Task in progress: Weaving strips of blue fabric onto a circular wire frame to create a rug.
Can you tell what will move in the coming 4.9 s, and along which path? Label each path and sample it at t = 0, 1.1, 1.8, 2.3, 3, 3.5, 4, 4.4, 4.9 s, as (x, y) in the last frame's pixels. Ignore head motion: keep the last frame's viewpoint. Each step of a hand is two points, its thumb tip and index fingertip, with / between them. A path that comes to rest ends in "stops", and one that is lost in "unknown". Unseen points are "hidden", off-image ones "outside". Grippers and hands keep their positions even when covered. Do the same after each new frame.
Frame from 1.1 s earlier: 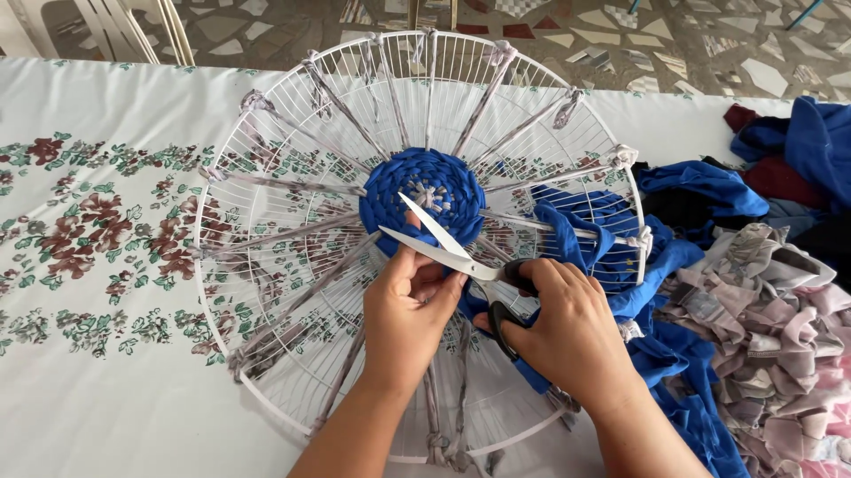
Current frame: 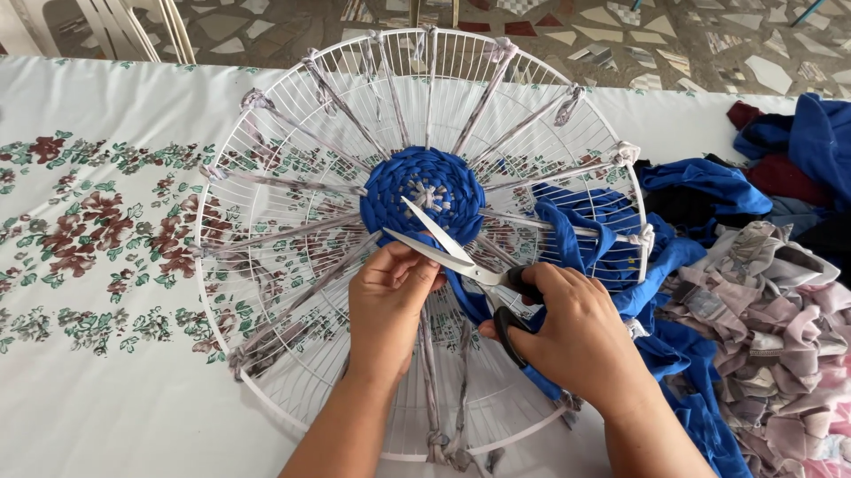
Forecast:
black-handled scissors: (485, 278) (497, 279) (496, 283) (492, 282) (509, 267) (537, 240) (725, 181) (694, 192) (690, 248)
long blue fabric strip: (469, 301) (468, 309) (468, 310) (466, 315) (470, 312) (478, 311) (504, 322) (507, 316) (499, 286)
left hand: (434, 263)/(434, 250) (437, 272)/(434, 244) (438, 270)/(436, 254) (444, 275)/(445, 261) (439, 273)/(443, 231) (425, 255)/(412, 208) (449, 285)/(425, 211) (439, 272)/(415, 207) (489, 320)/(500, 290)
right hand: (483, 330)/(525, 291) (494, 340)/(542, 297) (514, 331)/(533, 310) (489, 338)/(528, 300) (497, 327)/(547, 285) (520, 289)/(552, 253) (674, 224)/(698, 209) (660, 235)/(717, 234) (490, 329)/(503, 237)

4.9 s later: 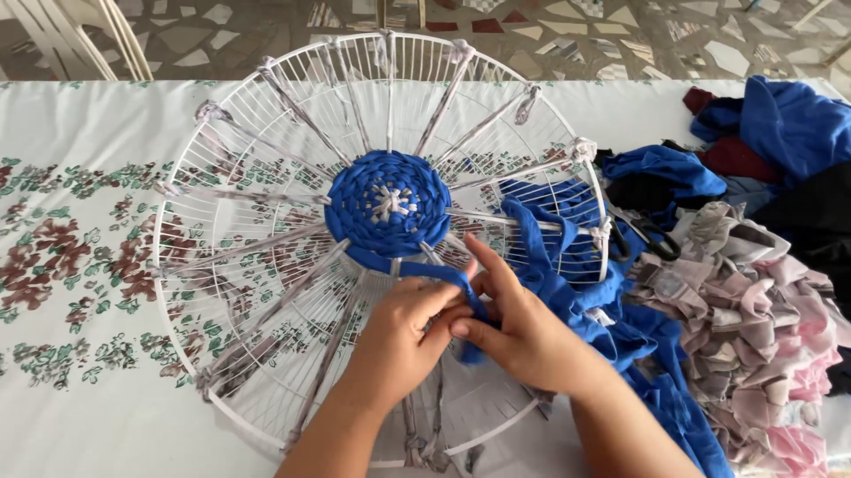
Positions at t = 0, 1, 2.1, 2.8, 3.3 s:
round white wire frame with woven blue center: (386, 231) (417, 241) (417, 241) (420, 237) (403, 233)
long blue fabric strip: (464, 285) (513, 347) (485, 312) (461, 338) (468, 332)
left hand: (456, 320)/(465, 290) (348, 249)/(397, 206) (437, 346)/(451, 318) (424, 354)/(431, 329) (474, 348)/(473, 270)
right hand: (459, 329)/(466, 237) (564, 413)/(574, 404) (531, 299)/(516, 282) (501, 332)/(475, 307) (488, 367)/(444, 318)

